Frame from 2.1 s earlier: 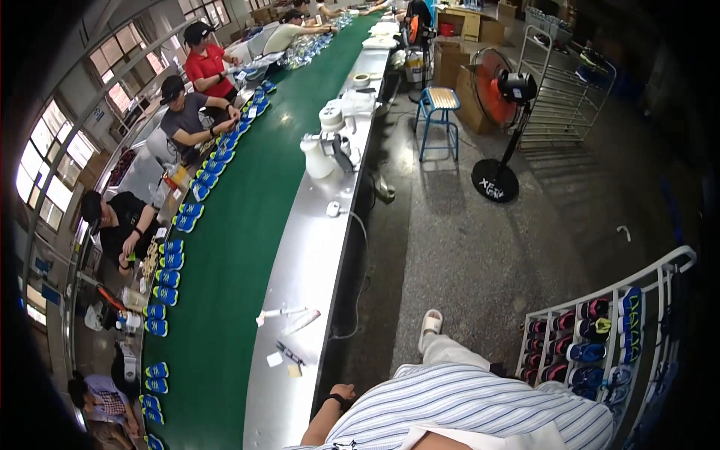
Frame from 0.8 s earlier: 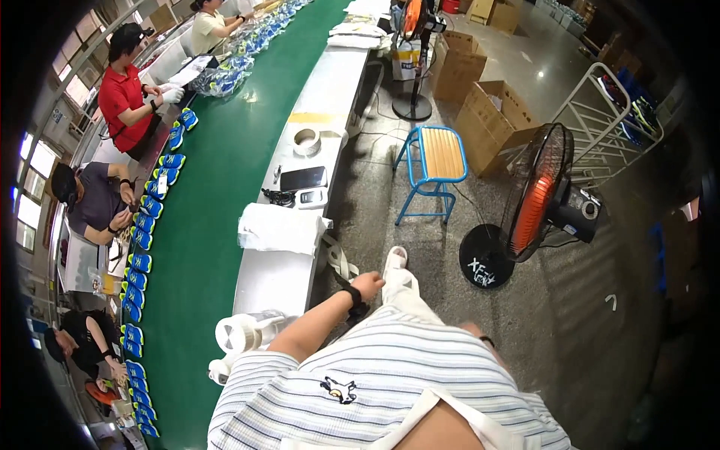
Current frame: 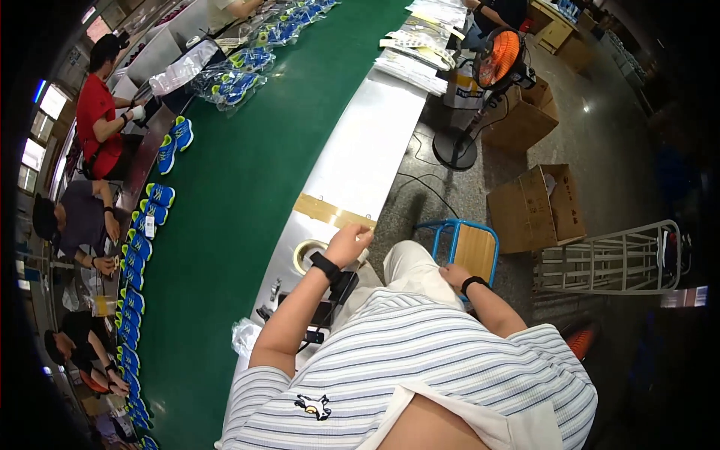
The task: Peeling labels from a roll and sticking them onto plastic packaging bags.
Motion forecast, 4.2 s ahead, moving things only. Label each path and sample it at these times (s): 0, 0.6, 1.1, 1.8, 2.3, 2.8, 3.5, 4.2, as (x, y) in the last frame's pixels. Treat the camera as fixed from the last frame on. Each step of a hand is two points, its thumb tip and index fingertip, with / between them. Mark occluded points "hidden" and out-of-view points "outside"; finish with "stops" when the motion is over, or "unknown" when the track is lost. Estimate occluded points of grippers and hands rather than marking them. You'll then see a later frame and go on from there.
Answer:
stack of clear plastic bags: (409, 75) (409, 75) (409, 75) (409, 75) (409, 75) (389, 93) (378, 167) (377, 172)
blue stool with wooden seat: (472, 254) (442, 242) hidden hidden hidden hidden hidden hidden
left hand: (371, 236)/(366, 231) (372, 205)/(349, 177) (356, 213)/(345, 196) (369, 216)/(350, 197) (367, 230)/(340, 199) (391, 189)/(382, 183) (346, 170)/(369, 157) (347, 175)/(364, 166)
right hand: (438, 269)/(445, 275) (446, 236)/(447, 232) (416, 237)/(417, 238) (420, 203)/(423, 204) (433, 173)/(436, 178) (409, 113)/(404, 89) (382, 156)/(377, 157) (377, 165)/(378, 165)

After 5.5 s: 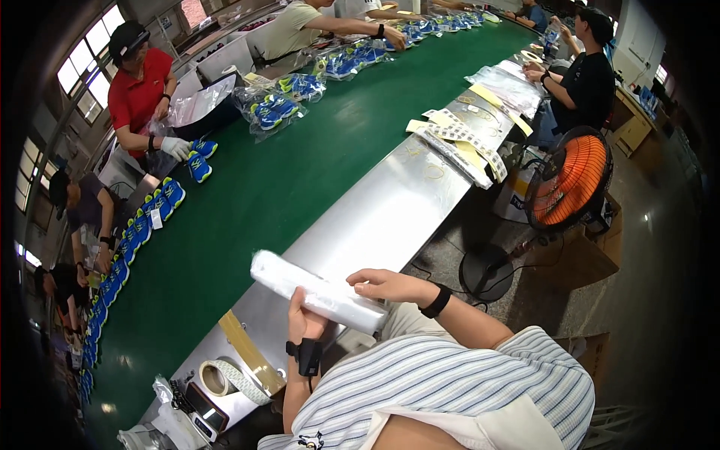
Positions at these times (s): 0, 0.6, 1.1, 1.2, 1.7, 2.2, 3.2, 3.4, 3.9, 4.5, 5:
stack of clear plastic bags: (318, 292) (338, 284) (345, 293) (345, 292) (334, 290) (331, 292) (340, 288) (344, 286) (345, 289) (329, 303) (335, 297)
left hand: (296, 287)/(310, 277) (348, 289)/(338, 280) (332, 301)/(331, 289) (333, 303)/(331, 291) (334, 304)/(333, 292) (334, 304)/(332, 292) (343, 305)/(314, 287) (354, 295)/(308, 283) (318, 307)/(299, 288) (275, 327)/(277, 323) (301, 315)/(279, 309)
right hand: (355, 287)/(349, 279) (346, 317)/(349, 273) (359, 275)/(353, 279) (358, 278)/(355, 278) (345, 298)/(351, 285) (337, 314)/(334, 280) (375, 268)/(381, 265) (371, 270)/(374, 263) (367, 273)/(370, 268) (373, 266)/(372, 261) (373, 266)/(372, 261)

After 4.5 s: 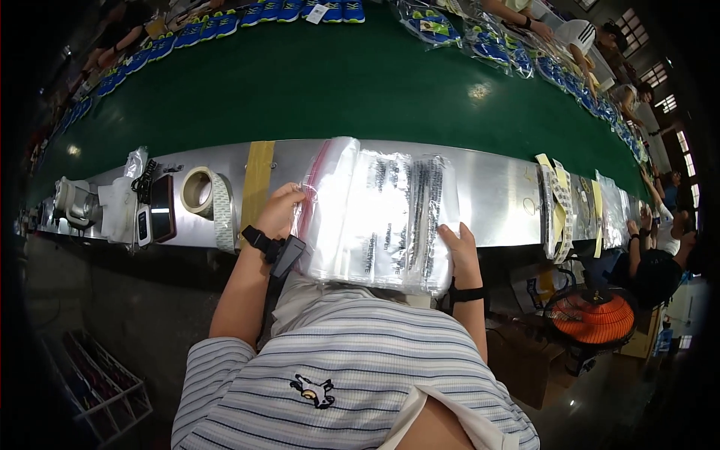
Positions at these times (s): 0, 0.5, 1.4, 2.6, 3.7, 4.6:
stack of clear plastic bags: (377, 218) (387, 218) (406, 200) (398, 200) stops
left hand: (303, 192)/(308, 190) (340, 204)/(319, 180) (401, 208)/(397, 163) (366, 210)/(352, 168) (242, 266)/(253, 261) (289, 275)/(277, 261)
right hand: (442, 225)/(441, 220) (441, 225)/(441, 220) (444, 175)/(465, 153) (435, 186)/(451, 166) (282, 300)/(278, 288) (301, 272)/(303, 272)

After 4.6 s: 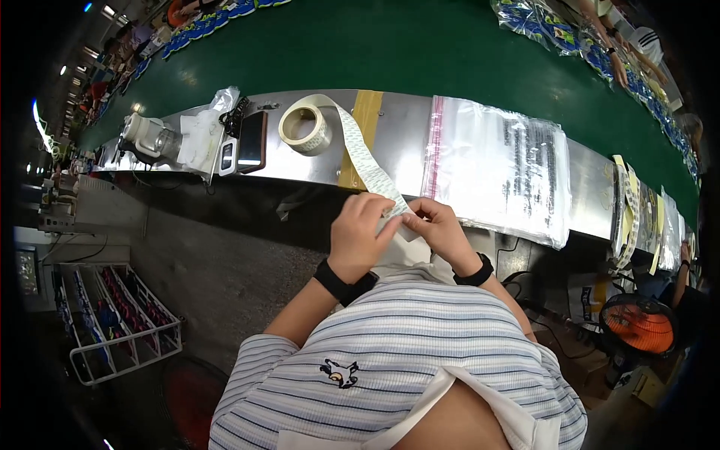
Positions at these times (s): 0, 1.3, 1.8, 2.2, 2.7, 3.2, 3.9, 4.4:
clear plastic bag: hidden (495, 166) (500, 164) (511, 170) (542, 176) (532, 179) stops
small white label: (389, 213) (458, 176) (478, 173) (505, 170) hidden hidden hidden hidden
left hand: (394, 216)/(386, 200) (452, 169)/(455, 165) (480, 154)/(484, 163) (442, 128)/(457, 141) (408, 176)/(406, 160) (500, 134)/(504, 119) (526, 175)/(536, 147) (511, 206)/(525, 160)
right hand: (403, 217)/(403, 219) (476, 171)/(477, 169) (500, 169)/(500, 161) (521, 196)/(519, 179) (559, 218)/(551, 207) (550, 216)/(541, 215) (565, 212)/(585, 215) (563, 220)/(577, 217)

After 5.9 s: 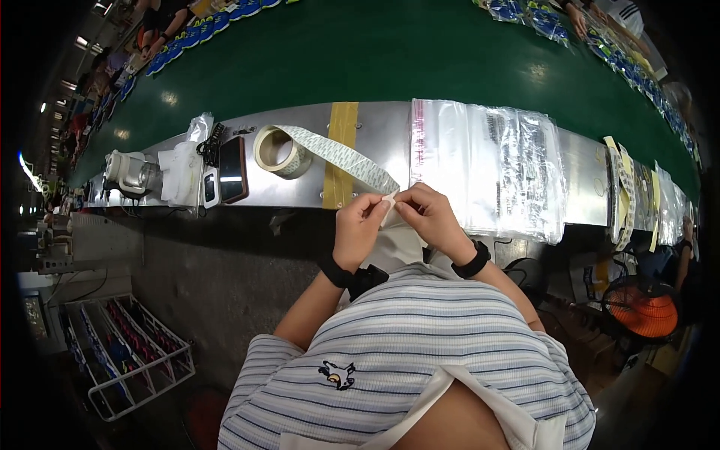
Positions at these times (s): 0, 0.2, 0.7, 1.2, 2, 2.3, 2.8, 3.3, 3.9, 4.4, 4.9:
roll of labels: (281, 152) (283, 151) (284, 153) (284, 153) (284, 153) (284, 153) (280, 155) (284, 153) (279, 159) (288, 152) (293, 135)
clear plastic bag: hidden hidden (466, 166) (466, 163) (482, 172) (558, 179) (533, 169) stops
small white label: (388, 200) (361, 181) (397, 185) (430, 190) (470, 182) hidden hidden hidden hidden hidden hidden
left hand: (387, 204)/(386, 202) (362, 185)/(362, 183) (428, 232)/(418, 194) (425, 188)/(425, 178) (449, 131)/(450, 140) (358, 185)/(369, 184) (375, 189)/(375, 189) (389, 208)/(389, 200) (368, 193)/(354, 176) (286, 134)/(270, 122) (279, 157)/(283, 144)
right hand: (400, 206)/(398, 204) (412, 209)/(416, 211) (441, 182)/(454, 176) (463, 172)/(468, 173) (486, 190)/(488, 177) (571, 227)/(572, 218) (491, 191)/(516, 176) (400, 200)/(395, 198) (387, 188)/(389, 190) (387, 168)/(386, 170) (424, 243)/(426, 243)

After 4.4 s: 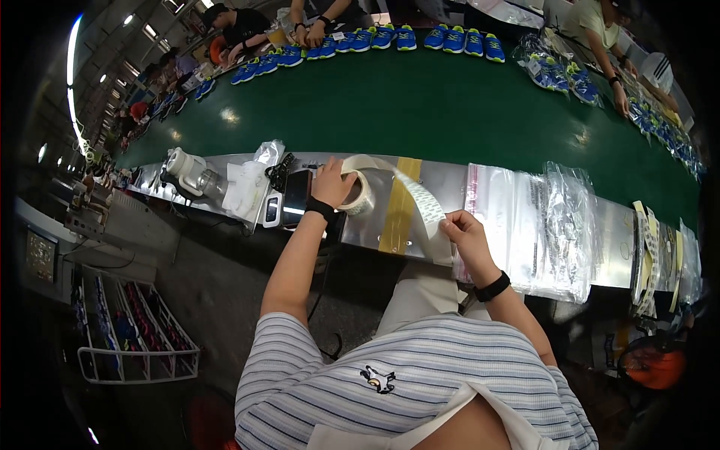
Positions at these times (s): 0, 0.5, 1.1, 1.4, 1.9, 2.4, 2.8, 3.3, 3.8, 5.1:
roll of labels: (354, 192) (362, 178) stops
clear plastic bag: hidden hidden hidden hidden (512, 224) (519, 223) (528, 226) (580, 225) (579, 225) (572, 235)
small white label: hidden hidden (449, 267) (424, 241) (465, 235) (497, 229) (511, 238) hidden hidden hidden
left hand: (356, 176)/(343, 161) (345, 196)/(351, 184) (449, 274)/(450, 267) (440, 242)/(442, 238) (466, 276)/(466, 248) (496, 223)/(505, 225) (510, 200)/(515, 216) (449, 252)/(441, 227) (558, 220)/(540, 213) (431, 245)/(426, 232)
right hand: (444, 221)/(443, 224) (465, 292)/(467, 293) (452, 273)/(455, 273) (469, 271)/(477, 272) (498, 235)/(504, 236) (535, 234)/(536, 238) (509, 257)/(521, 237) (584, 261)/(612, 258) (570, 228)/(572, 231) (449, 263)/(445, 265)

